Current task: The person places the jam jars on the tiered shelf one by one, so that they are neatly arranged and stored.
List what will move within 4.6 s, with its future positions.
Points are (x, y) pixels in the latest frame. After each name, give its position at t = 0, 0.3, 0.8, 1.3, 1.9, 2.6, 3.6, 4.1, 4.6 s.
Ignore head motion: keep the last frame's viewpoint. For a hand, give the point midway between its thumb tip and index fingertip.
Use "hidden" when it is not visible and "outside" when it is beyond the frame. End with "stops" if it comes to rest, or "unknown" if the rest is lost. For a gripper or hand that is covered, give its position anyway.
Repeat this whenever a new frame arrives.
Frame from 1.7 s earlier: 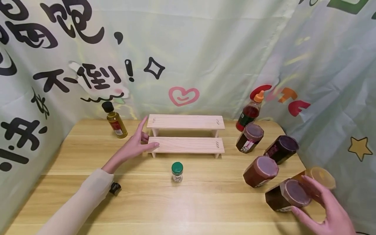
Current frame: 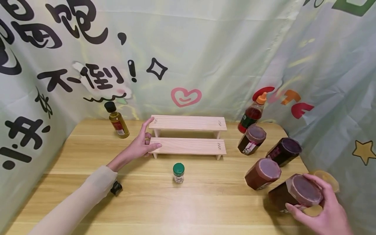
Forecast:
dark jam jar with pink label: (295, 193) (297, 187) (293, 172) (266, 149) (229, 128) (196, 117) (178, 112) stops
right hand: (301, 192) (302, 185) (300, 170) (273, 144) (232, 122) (196, 112) (178, 105) (177, 105) (181, 105)

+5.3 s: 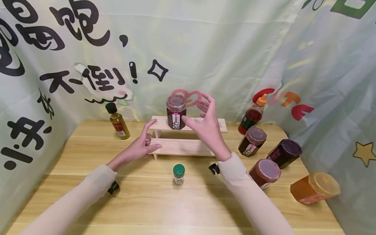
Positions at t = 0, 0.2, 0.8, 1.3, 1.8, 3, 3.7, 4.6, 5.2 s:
red jam jar: (265, 174) (265, 174) (265, 174) (265, 174) (265, 174) (262, 174) (258, 177) (243, 150) (230, 133)
right hand: (195, 105) (203, 109) (229, 120) (254, 140) (269, 161) (267, 172) (263, 171) (249, 146) (236, 128)

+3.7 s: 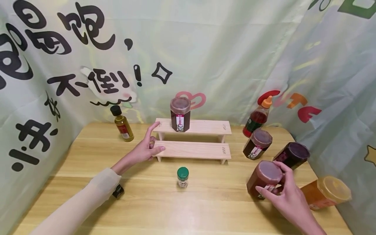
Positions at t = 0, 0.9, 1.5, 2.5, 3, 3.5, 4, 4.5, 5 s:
red jam jar: (264, 180) (248, 152) (235, 135) (218, 119) (213, 117) stops
right hand: (269, 175) (255, 149) (241, 131) (222, 113) (217, 111) (217, 111) (217, 112) (231, 118) (252, 133)

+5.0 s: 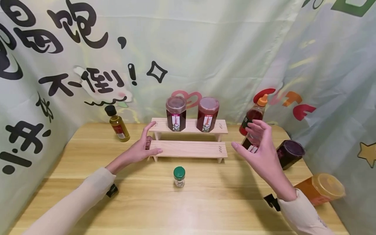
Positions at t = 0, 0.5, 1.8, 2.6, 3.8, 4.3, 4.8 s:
orange jam jar: (321, 189) (321, 189) (319, 190) (309, 186) (257, 162) (231, 152) (206, 145)
right hand: (247, 132) (281, 151) (330, 186) (323, 181) (260, 157) (234, 147) (208, 140)

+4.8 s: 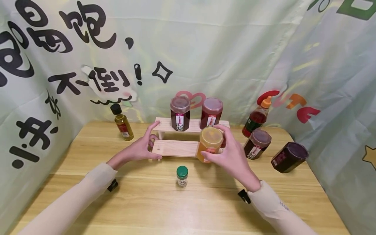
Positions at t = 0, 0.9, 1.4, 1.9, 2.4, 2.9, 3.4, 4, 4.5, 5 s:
orange jam jar: (209, 145) (176, 143) (170, 141) (166, 138) stops
right hand: (211, 140) (177, 138) (175, 138) (172, 138) (177, 138) (198, 143) (235, 135) (265, 134) (264, 138) (262, 139)

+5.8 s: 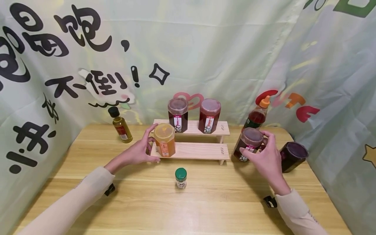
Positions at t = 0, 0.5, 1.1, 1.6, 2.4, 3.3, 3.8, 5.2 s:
dark jam jar with pink label: (248, 144) (234, 145) (209, 145) (195, 144) (193, 141) stops
right hand: (256, 141) (241, 142) (213, 142) (198, 142) (198, 144) (199, 143) (211, 144) (308, 146)

